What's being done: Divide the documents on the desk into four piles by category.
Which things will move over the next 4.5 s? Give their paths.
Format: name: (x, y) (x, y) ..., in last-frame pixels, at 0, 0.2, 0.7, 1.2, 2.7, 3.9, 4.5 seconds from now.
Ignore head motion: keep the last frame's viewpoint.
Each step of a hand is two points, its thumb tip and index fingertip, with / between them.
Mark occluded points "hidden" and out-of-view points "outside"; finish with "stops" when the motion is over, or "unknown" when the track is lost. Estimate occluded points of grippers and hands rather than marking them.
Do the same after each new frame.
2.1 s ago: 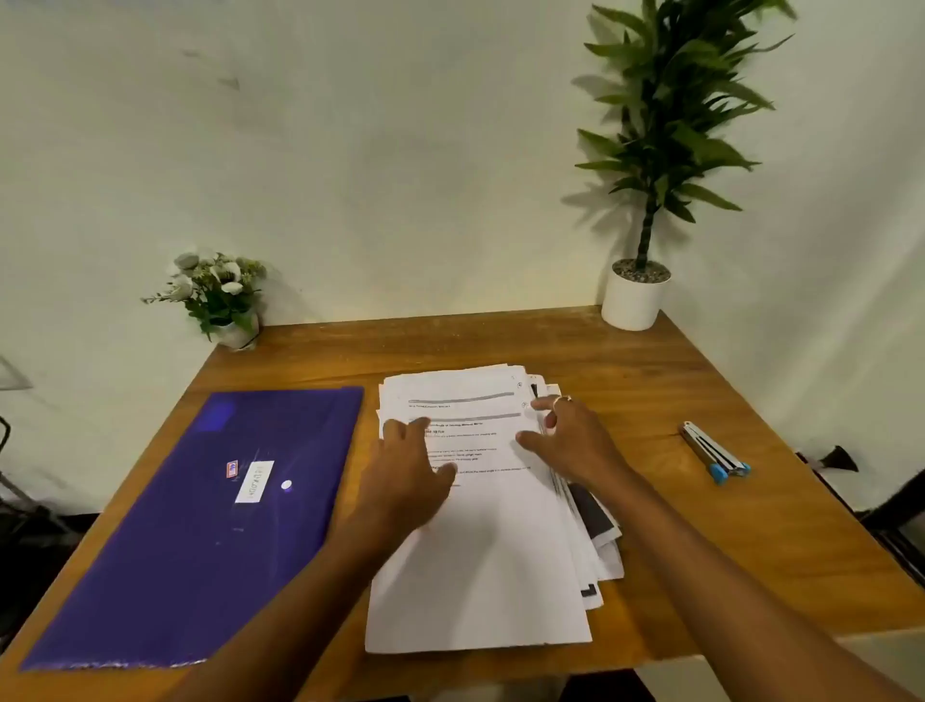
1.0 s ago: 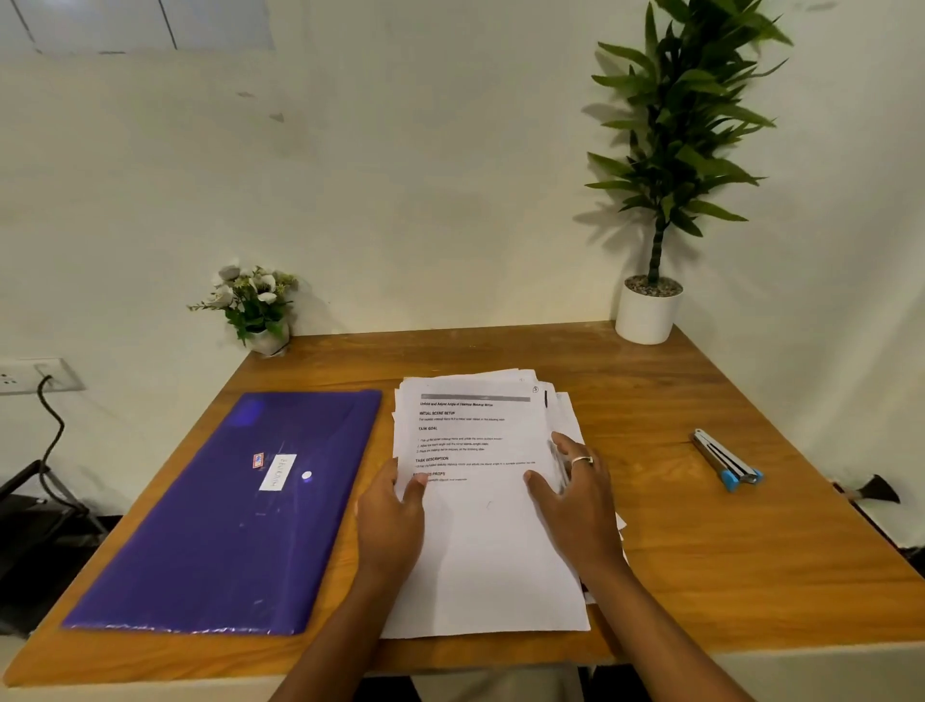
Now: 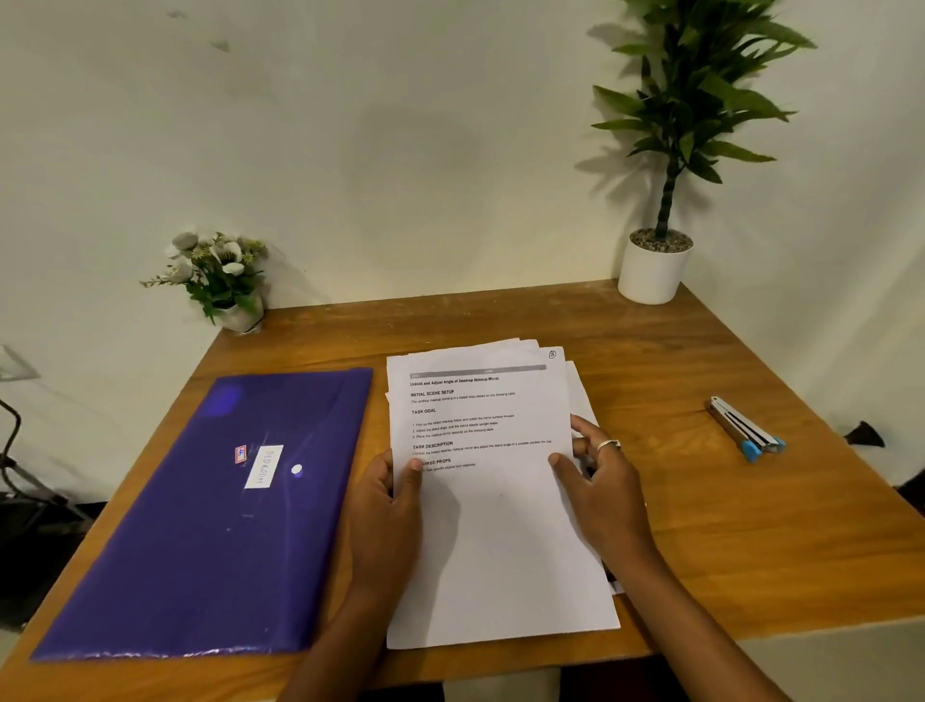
printed sheet with grey header: (491, 492) (489, 485) (393, 512) (378, 509) (197, 571) stops
printed sheet with grey header: hidden hidden (507, 425) (507, 425) (507, 425) (510, 446) (489, 402)
left hand: (416, 461)/(421, 449) (412, 460)/(414, 445) (341, 464)/(318, 426) (322, 467)/(315, 445) (310, 463)/(319, 417) (445, 450)/(405, 436) (422, 402)/(414, 389)
right hand: (554, 453)/(570, 417) (554, 451)/(564, 430) (496, 460)/(488, 432) (477, 460)/(487, 448) (474, 462)/(475, 442) (572, 415)/(576, 407) (557, 403)/(564, 379)

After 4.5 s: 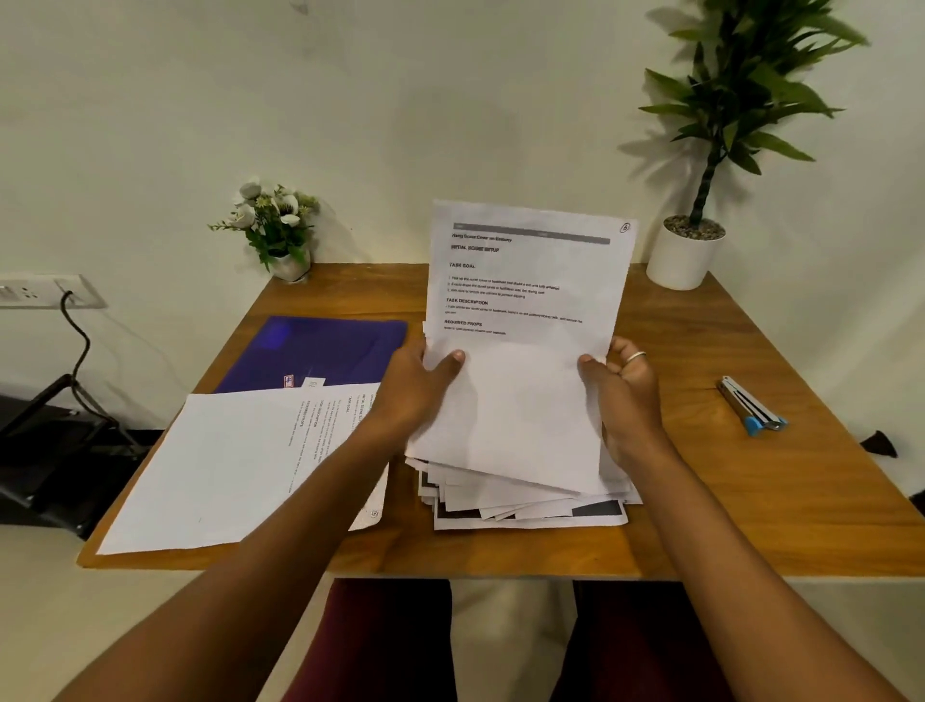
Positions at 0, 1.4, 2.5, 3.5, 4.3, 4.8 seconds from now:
printed sheet with grey header: (520, 347) (244, 467) (255, 475) (255, 475) hidden hidden
printed sheet with grey header: hidden (519, 402) (528, 392) (400, 406) (287, 462) (252, 461)
left hand: (458, 347)/(451, 337) (356, 407)/(337, 375) (486, 415)/(454, 370) (369, 331)/(388, 334) (286, 384)/(311, 388) (391, 377)/(399, 371)
right hand: (579, 361)/(588, 339) (372, 431)/(394, 404) (581, 369)/(582, 353) (519, 347)/(524, 329) (392, 429)/(387, 432) (495, 400)/(487, 394)

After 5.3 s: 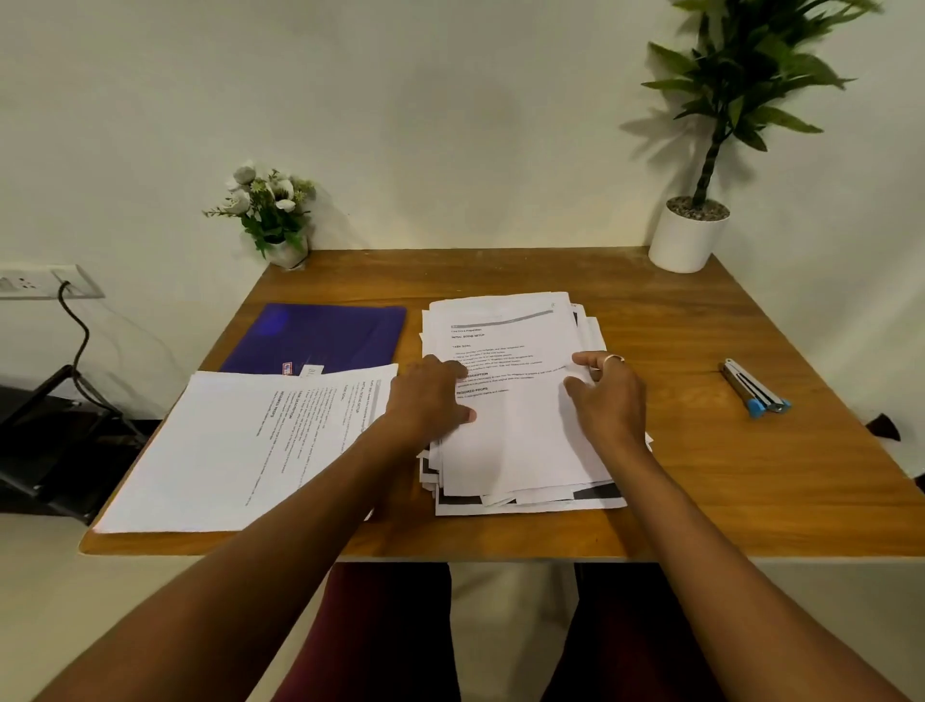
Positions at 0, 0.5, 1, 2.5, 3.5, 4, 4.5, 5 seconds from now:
printed sheet with grey header: (513, 394) (519, 387) (549, 339) (472, 396) (323, 425) (296, 451) (247, 451) (247, 451)
printed sheet with grey header: hidden hidden (431, 538) (431, 538) (431, 538) (431, 538) (431, 538) (512, 467)
left hand: (477, 412)/(462, 368) (481, 410)/(457, 354) (497, 365)/(465, 331) (425, 347)/(403, 374) (305, 336)/(285, 361) (286, 373)/(295, 380) (401, 380)/(406, 366) (484, 406)/(468, 368)
right hand: (570, 375)/(577, 357) (572, 367)/(581, 378) (616, 342)/(611, 338) (539, 357)/(549, 348) (453, 370)/(449, 363) (385, 441)/(387, 427) (513, 410)/(523, 392) (566, 410)/(597, 378)

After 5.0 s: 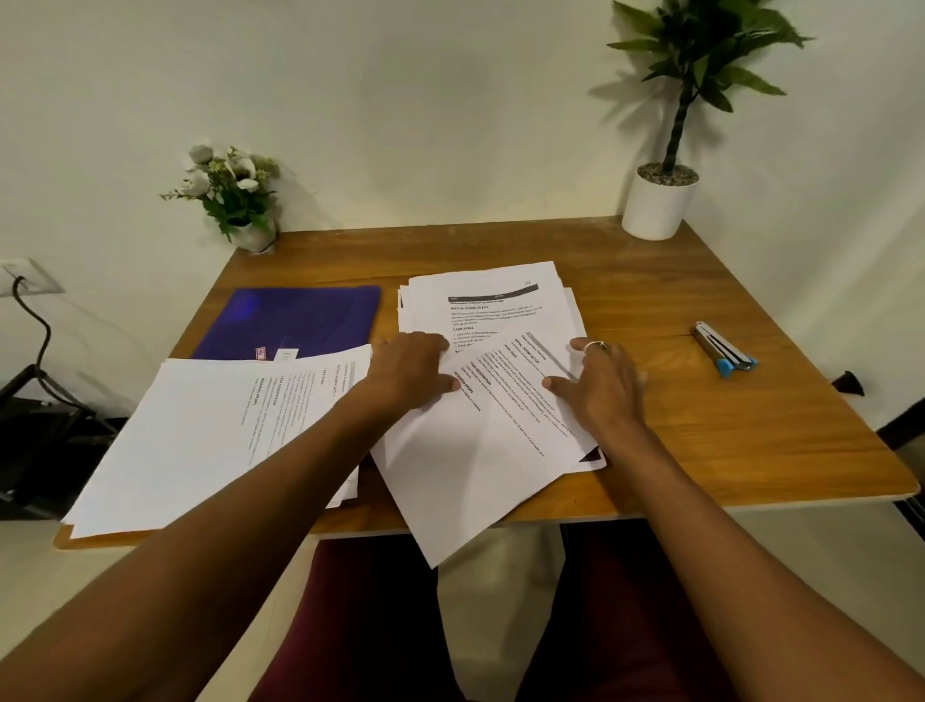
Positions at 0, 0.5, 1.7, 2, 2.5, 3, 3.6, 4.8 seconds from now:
printed sheet with grey header: (484, 427) (500, 415) (271, 422) (278, 436) (222, 440) stops
printed sheet with black header: (499, 307) (499, 307) (499, 307) (499, 307) (499, 307) (522, 337) (564, 330) (626, 397)
left hand: (463, 379)/(445, 342) (477, 356)/(462, 350) (277, 337)/(283, 347) (274, 363)/(284, 362) (408, 353)/(405, 340) (476, 390)/(448, 345) (473, 336)/(431, 315) (527, 371)/(523, 362)
right hand: (543, 378)/(573, 346) (581, 348)/(573, 319) (329, 430)/(345, 391) (349, 422)/(366, 390) (526, 364)/(557, 337) (569, 341)/(581, 347) (603, 321)/(596, 311) (691, 332)/(693, 325)

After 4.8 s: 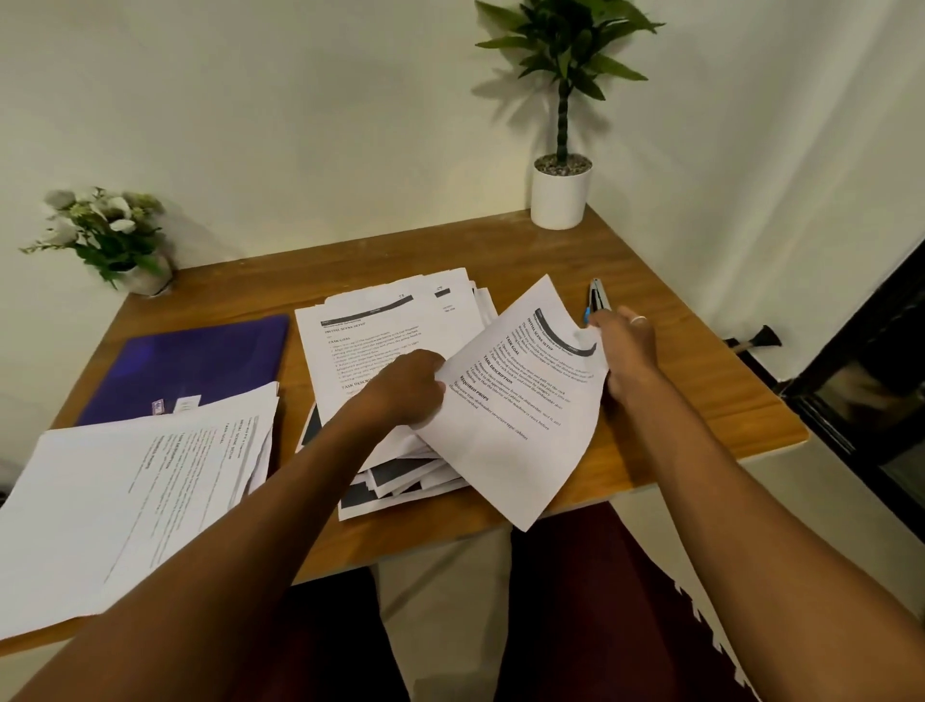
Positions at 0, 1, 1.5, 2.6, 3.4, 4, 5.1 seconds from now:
printed sheet with black header: (517, 398) (671, 398) (664, 389) (659, 388) hidden hidden hidden
printed sheet with black header: (387, 355) (387, 355) (387, 355) (403, 338) (664, 365) (668, 391) (661, 387)
left hand: (442, 380)/(439, 371) (581, 360)/(583, 334) (485, 343)/(483, 312) (325, 304)/(346, 316) (547, 353)/(535, 314) (522, 328)/(526, 314) (327, 336)/(323, 347)
right hand: (591, 318)/(594, 311) (591, 381)/(616, 348) (595, 369)/(632, 342) (442, 337)/(482, 285) (736, 366)/(813, 333) (589, 382)/(610, 349) (446, 370)/(466, 337)

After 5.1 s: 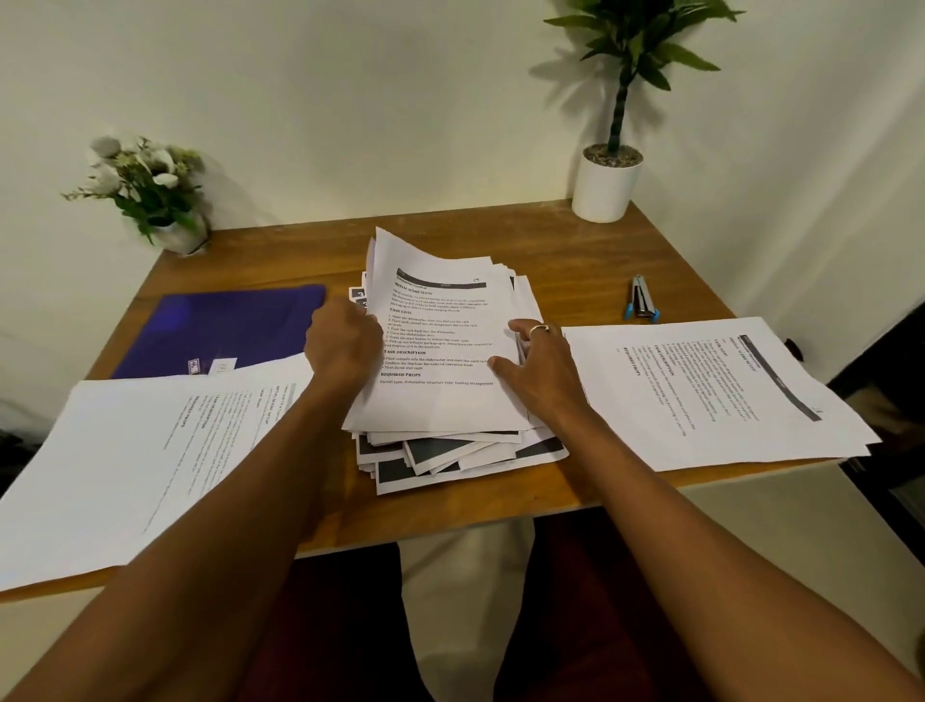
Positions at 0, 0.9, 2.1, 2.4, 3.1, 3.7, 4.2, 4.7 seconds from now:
printed sheet with black header: (441, 344) (463, 320) (760, 401) (754, 399) (739, 396) (739, 396) (739, 396) hidden
printed sheet with black header: hidden hidden (453, 349) (453, 349) (435, 362) (437, 343) (531, 330) (709, 386)
left hand: (367, 311)/(362, 321) (401, 303)/(374, 301) (630, 317)/(638, 299) (494, 303)/(498, 289) (381, 339)/(365, 326) (369, 297)/(371, 307) (452, 284)/(461, 308) (596, 353)/(591, 327)
right hand: (486, 355)/(506, 324) (526, 307)/(530, 308) (646, 382)/(666, 355) (644, 379)/(668, 352) (638, 378)/(659, 349) (554, 345)/(565, 324) (583, 325)/(590, 288) (750, 399)/(805, 364)

